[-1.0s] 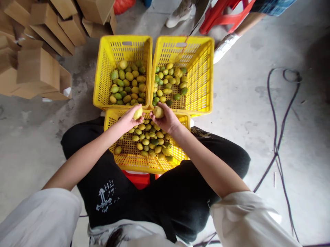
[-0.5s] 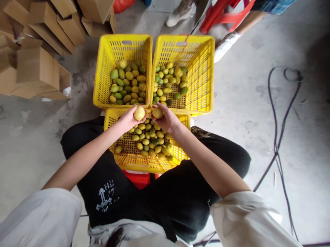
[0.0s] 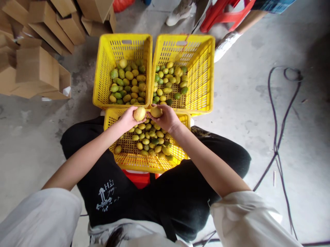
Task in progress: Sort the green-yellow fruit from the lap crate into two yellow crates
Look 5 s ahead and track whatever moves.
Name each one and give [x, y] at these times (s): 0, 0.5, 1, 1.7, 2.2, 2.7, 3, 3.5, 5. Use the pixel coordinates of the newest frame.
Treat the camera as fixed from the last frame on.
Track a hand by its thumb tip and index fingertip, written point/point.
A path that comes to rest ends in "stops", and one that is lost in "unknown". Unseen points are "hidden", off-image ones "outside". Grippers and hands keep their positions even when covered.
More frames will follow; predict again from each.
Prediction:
large yellow lemon: [139, 114] [138, 113] [138, 113] [139, 113] [139, 114] [138, 113] [139, 114] [138, 113] [134, 122]
small yellow lemon: [156, 113] [157, 111] [158, 110] [156, 111] [158, 112] [156, 112] [156, 113] [156, 113] [156, 128]
left hand: [139, 107]/[143, 105] [138, 104]/[142, 105] [138, 102]/[140, 105] [141, 103]/[141, 106] [143, 103]/[143, 105] [138, 100]/[145, 106] [144, 104]/[142, 107] [140, 101]/[140, 106] [133, 115]/[135, 115]
right hand: [156, 105]/[154, 103] [154, 102]/[155, 104] [159, 101]/[154, 104] [156, 101]/[155, 103] [155, 102]/[156, 104] [154, 102]/[154, 104] [154, 105]/[155, 104] [153, 105]/[155, 104] [156, 122]/[156, 121]

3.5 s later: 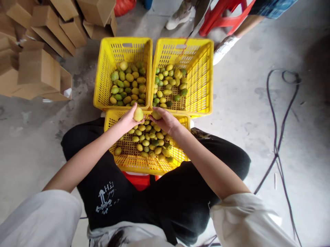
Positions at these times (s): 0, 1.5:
large yellow lemon: [138, 115] [134, 124]
small yellow lemon: [156, 115] [156, 130]
left hand: [140, 103]/[140, 108] [133, 117]/[135, 117]
right hand: [152, 107]/[155, 106] [156, 123]/[156, 123]

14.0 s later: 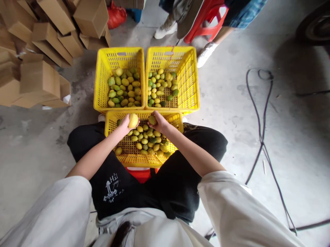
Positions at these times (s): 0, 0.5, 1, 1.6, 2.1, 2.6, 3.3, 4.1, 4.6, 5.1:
large yellow lemon: [133, 121] [132, 122] [134, 123] [134, 123] [134, 123] [135, 122] [136, 120] [138, 115] [135, 118] [134, 118]
left hand: [130, 113]/[136, 114] [131, 114]/[136, 114] [139, 113]/[136, 114] [137, 113]/[136, 116] [137, 114]/[137, 118] [133, 114]/[138, 116] [133, 110]/[137, 113] [140, 111]/[135, 110] [139, 111]/[137, 112] [131, 110]/[137, 112]
right hand: [150, 113]/[150, 114] [148, 111]/[150, 113] [146, 113]/[147, 113] [146, 114]/[148, 114] [143, 115]/[148, 115] [149, 114]/[151, 112] [146, 111]/[146, 112] [151, 107]/[150, 110] stops

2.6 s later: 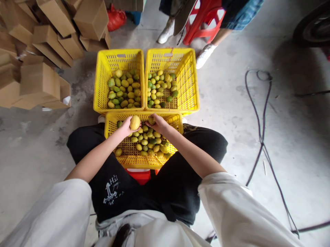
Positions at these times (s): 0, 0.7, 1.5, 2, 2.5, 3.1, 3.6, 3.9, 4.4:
large yellow lemon: [135, 123] [136, 121] [138, 116] [135, 120] stops
left hand: [132, 116]/[137, 117] [132, 111]/[137, 114] [139, 113]/[135, 111] [139, 112]/[137, 113] [131, 112]/[136, 114] [130, 111]/[136, 113] [136, 113]/[134, 114] [132, 112]/[135, 113] [135, 112]/[134, 113]
right hand: [149, 115]/[150, 114] [145, 112]/[146, 113] [151, 108]/[150, 111] [149, 109]/[147, 113] [149, 109]/[149, 114] [148, 109]/[150, 113] [151, 109]/[150, 113] [151, 111]/[150, 113] [148, 108]/[149, 113]

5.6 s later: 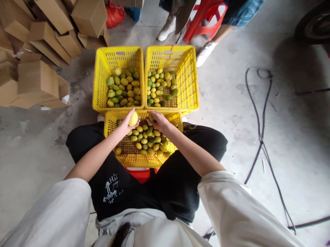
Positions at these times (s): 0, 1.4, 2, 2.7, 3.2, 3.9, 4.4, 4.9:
left hand: [135, 107]/[136, 113] [129, 112]/[135, 113] [129, 113]/[132, 114] [130, 110]/[131, 113] [130, 112]/[135, 112] [130, 112]/[135, 111] [135, 110]/[136, 110] [131, 108]/[131, 110]
right hand: [147, 111]/[150, 110] [147, 111]/[150, 113] [153, 111]/[151, 111] [151, 109]/[151, 110] [155, 107]/[152, 110] [154, 109]/[153, 109] [149, 108]/[152, 107] [152, 108]/[153, 109]

